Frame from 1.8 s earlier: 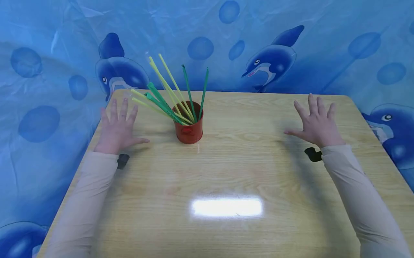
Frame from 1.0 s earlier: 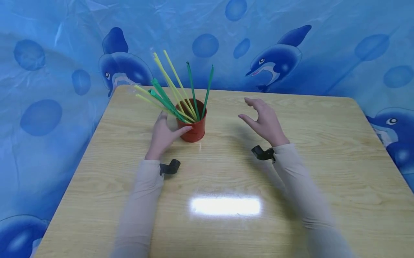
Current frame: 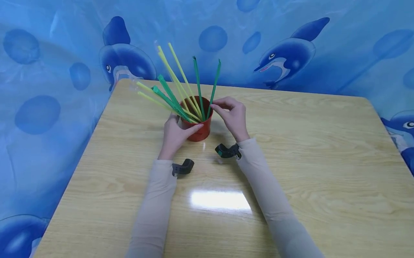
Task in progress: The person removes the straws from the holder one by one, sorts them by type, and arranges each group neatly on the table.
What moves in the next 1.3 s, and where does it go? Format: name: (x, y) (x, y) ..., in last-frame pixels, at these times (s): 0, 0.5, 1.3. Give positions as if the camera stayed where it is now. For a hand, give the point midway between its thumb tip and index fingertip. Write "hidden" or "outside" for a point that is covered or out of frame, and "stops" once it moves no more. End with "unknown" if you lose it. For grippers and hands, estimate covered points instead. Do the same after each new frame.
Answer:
green wrapped straw: (212, 98) (212, 98) (239, 85)
right hand: (215, 103) (214, 102) (241, 89)

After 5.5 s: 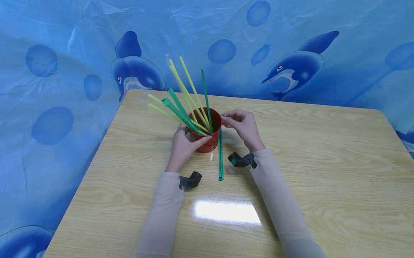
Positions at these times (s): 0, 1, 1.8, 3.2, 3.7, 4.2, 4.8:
green wrapped straw: (208, 105) (208, 105) (209, 107) (227, 99) (235, 94) (243, 94) (254, 94)
right hand: (226, 116) (214, 101) (210, 102) (229, 95) (237, 91) (247, 89) (260, 87)

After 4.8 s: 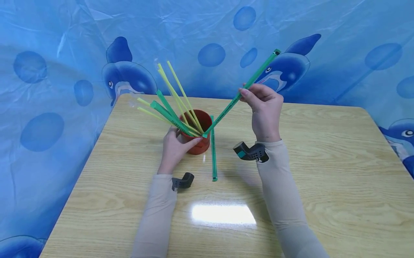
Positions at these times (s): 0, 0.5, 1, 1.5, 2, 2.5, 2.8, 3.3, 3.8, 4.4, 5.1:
green wrapped straw: (240, 95) (241, 101) (238, 112) (232, 123) (230, 126) (225, 136) (221, 142) (217, 144) stops
right hand: (246, 89) (247, 95) (243, 104) (236, 113) (235, 116) (229, 125) (224, 130) (221, 133) stops

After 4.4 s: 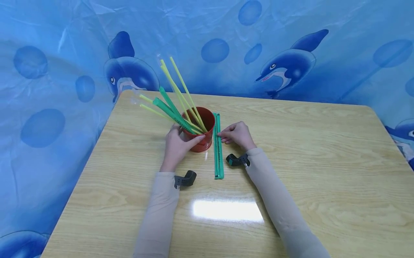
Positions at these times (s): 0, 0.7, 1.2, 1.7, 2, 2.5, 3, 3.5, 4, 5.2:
green wrapped straw: (179, 119) (179, 119) (179, 119) (179, 119) (179, 119) (179, 119) (179, 119) (179, 125) (183, 123) (196, 119)
right hand: (222, 133) (223, 134) (224, 128) (223, 121) (217, 121) (202, 122) (188, 124) (186, 129) (188, 126) (197, 119)

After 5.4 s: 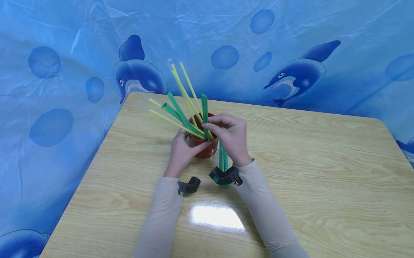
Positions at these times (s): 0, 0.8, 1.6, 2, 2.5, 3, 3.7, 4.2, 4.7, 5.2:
green wrapped straw: (206, 123) (229, 114) (258, 115) (250, 130) (238, 145) (234, 150) (230, 153) stops
right hand: (207, 123) (230, 112) (264, 109) (255, 120) (242, 134) (237, 140) (233, 143) (233, 144) (233, 144) (234, 140)

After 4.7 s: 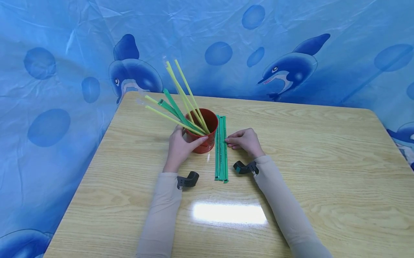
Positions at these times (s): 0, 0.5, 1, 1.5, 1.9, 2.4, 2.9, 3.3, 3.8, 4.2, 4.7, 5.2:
green wrapped straw: (179, 113) (179, 113) (179, 113) (179, 113) (179, 113) (179, 113) (180, 113) (183, 113) (189, 110) (194, 107) (204, 101) (214, 99)
right hand: (230, 139) (231, 135) (231, 129) (221, 121) (201, 116) (187, 116) (187, 118) (187, 117) (191, 112) (196, 108) (208, 101) (217, 98)

